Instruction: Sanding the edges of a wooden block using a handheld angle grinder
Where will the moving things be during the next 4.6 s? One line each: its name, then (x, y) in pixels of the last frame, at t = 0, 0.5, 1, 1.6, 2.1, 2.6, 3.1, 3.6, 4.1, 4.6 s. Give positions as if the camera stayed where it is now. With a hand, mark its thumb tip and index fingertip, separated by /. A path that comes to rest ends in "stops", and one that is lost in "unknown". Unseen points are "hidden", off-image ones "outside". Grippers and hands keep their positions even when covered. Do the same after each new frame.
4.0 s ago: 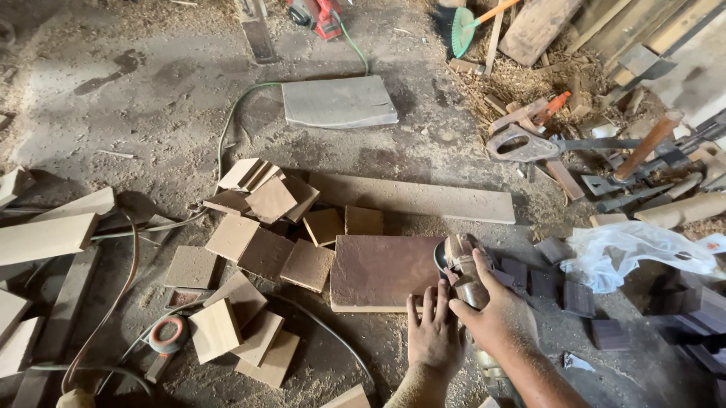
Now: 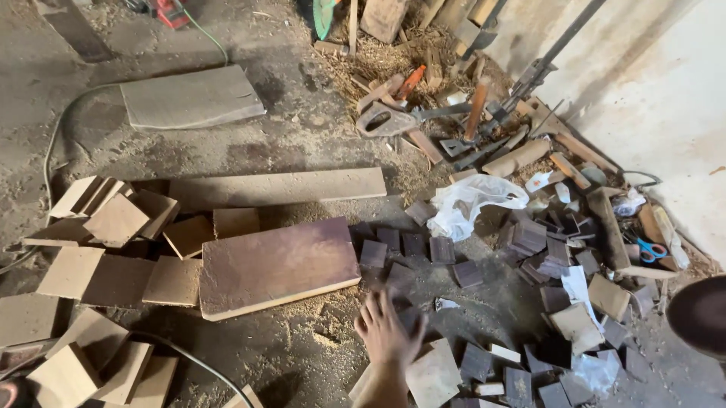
handheld angle grinder: hidden hidden hidden (374, 256) (362, 261) (367, 255) (372, 254) (366, 254) (398, 238) (385, 255)
small dark wooden block: (410, 318) (411, 283) (341, 258) (341, 259) (336, 264) (338, 262) (343, 262) (339, 261) (340, 254) (341, 260)
left hand: (423, 310)/(385, 289) (417, 291)/(408, 281) (346, 258)/(340, 255) (340, 259)/(340, 257) (342, 263)/(338, 260) (342, 262)/(339, 261) (342, 262)/(340, 261) (342, 261)/(340, 261) (344, 257)/(338, 253) (342, 263)/(338, 259)

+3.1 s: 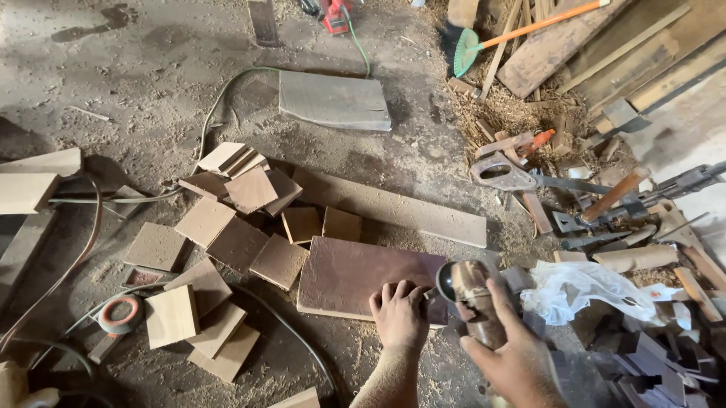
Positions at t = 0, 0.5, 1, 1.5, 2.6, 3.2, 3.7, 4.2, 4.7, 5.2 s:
handheld angle grinder: (475, 301) (467, 299) (518, 299) (497, 311) (471, 306) (507, 308) (501, 305) (506, 306) (487, 307) (468, 311)
small dark wooden block: (430, 295) (426, 293) (430, 286) (429, 293) (426, 294) (427, 288) (424, 290) (445, 292) (437, 293) (430, 295)
left hand: (429, 295)/(426, 292) (430, 294)/(425, 292) (434, 292)/(427, 284) (428, 296)/(424, 290) (426, 293)/(420, 288) (427, 298)/(418, 287) (430, 294)/(425, 282) (445, 295)/(444, 283) (437, 296)/(429, 293) (432, 295)/(426, 293)
right hand: (466, 345)/(496, 279) (460, 342)/(485, 279) (496, 331)/(548, 268) (482, 355)/(525, 287) (462, 346)/(488, 285) (488, 344)/(527, 287) (484, 343)/(524, 285) (489, 342)/(529, 287) (475, 346)/(506, 286) (459, 351)/(483, 289)

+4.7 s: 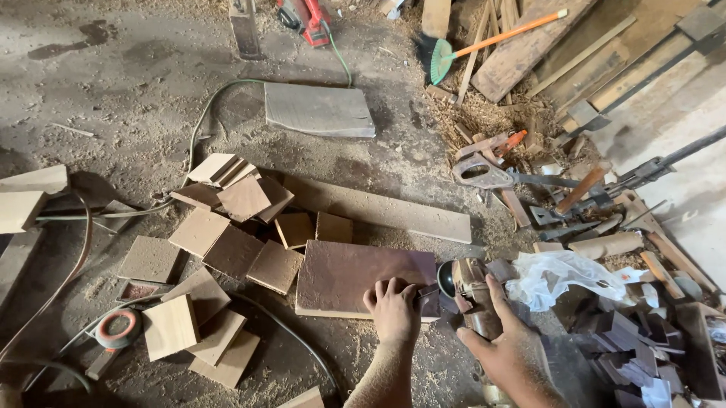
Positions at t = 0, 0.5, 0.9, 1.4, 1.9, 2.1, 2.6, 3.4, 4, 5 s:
handheld angle grinder: (475, 299) (458, 304) (461, 300) (466, 299) (460, 303) (479, 299) (492, 302) (458, 302) (466, 298) (467, 296)
left hand: (427, 294)/(419, 292) (423, 293)/(416, 292) (425, 293)/(417, 292) (425, 296)/(418, 293) (422, 295)/(416, 293) (422, 295)/(418, 292) (415, 288)/(416, 284) (420, 291)/(415, 286) (418, 291)/(414, 285) (409, 294)/(398, 287)
right hand: (466, 337)/(491, 278) (452, 343)/(470, 282) (452, 339)/(476, 278) (458, 338)/(483, 278) (453, 339)/(474, 283) (469, 335)/(494, 278) (479, 335)/(508, 281) (451, 340)/(470, 281) (457, 333)/(482, 277) (450, 325)/(487, 276)

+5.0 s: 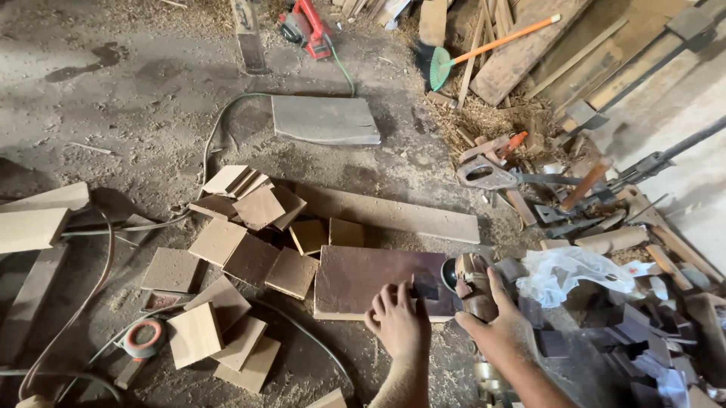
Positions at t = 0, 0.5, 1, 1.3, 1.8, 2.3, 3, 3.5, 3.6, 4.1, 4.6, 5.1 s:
handheld angle grinder: (476, 292) (460, 291) (451, 289) (445, 287) (447, 288) (452, 290) (456, 289) (446, 285) (450, 285) (445, 288) (486, 301) (504, 312)
left hand: (419, 294)/(408, 288) (421, 295)/(368, 272) (426, 295)/(365, 272) (427, 296)/(363, 273) (419, 294)/(365, 272) (419, 294)/(363, 276) (423, 291)/(360, 278) (421, 292)/(360, 278) (423, 292)/(360, 277) (415, 291)/(362, 276) (427, 289)/(370, 270) (427, 283)/(403, 276)
right hand: (461, 321)/(495, 272) (450, 319)/(476, 270) (445, 317)/(467, 266) (441, 315)/(460, 264) (442, 318)/(456, 264) (444, 320)/(466, 268) (448, 318)/(472, 267) (438, 315)/(458, 263) (440, 312)/(466, 263) (439, 318)/(458, 267) (468, 320)/(508, 279) (485, 335)/(524, 295)

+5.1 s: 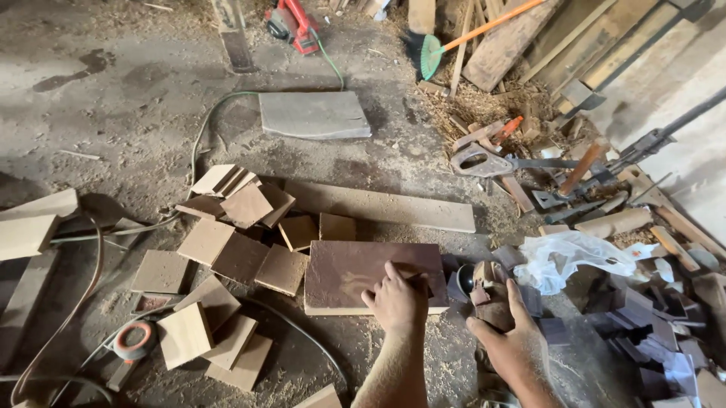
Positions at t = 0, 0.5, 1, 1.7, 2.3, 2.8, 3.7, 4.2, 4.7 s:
handheld angle grinder: (491, 299) (472, 299) (455, 288) (447, 283) (440, 282) (433, 282) (442, 276) (442, 282) (444, 283)
left hand: (415, 275)/(391, 270) (436, 291)/(403, 278) (428, 323)/(413, 290) (430, 326)/(414, 290) (429, 328)/(415, 292) (425, 336)/(419, 291) (434, 332)/(426, 301) stops
right hand: (473, 325)/(512, 281) (456, 323)/(494, 278) (441, 314)/(474, 267) (434, 308)/(464, 260) (431, 310)/(453, 260) (424, 306)/(446, 258) (432, 305)/(454, 254) (433, 310)/(454, 258) (436, 311)/(455, 259)

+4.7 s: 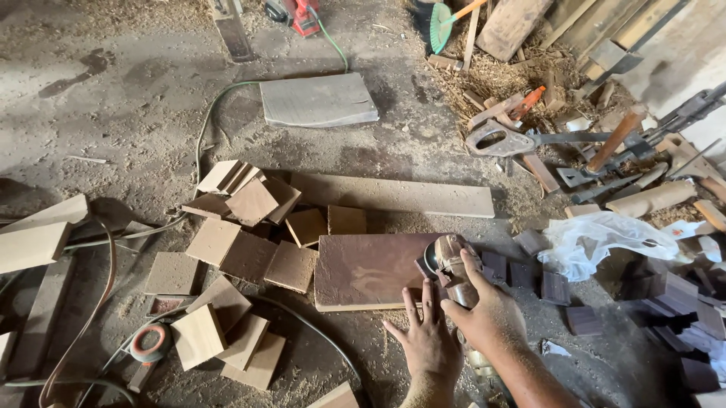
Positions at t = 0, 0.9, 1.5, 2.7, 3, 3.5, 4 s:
handheld angle grinder: (456, 275) (451, 272) (503, 266) (491, 278) (476, 275) (456, 276) (436, 279)
left hand: (450, 330)/(440, 292) (448, 332)/(444, 289) (456, 312)/(435, 284) (430, 290)/(432, 282) (448, 316)/(428, 283) (450, 328)/(425, 290) (441, 336)/(427, 294)
right hand: (448, 305)/(468, 250) (442, 301)/(461, 246) (486, 289)/(525, 241) (473, 306)/(512, 259) (462, 304)/(496, 254) (444, 305)/(469, 251) (430, 310)/(447, 255)

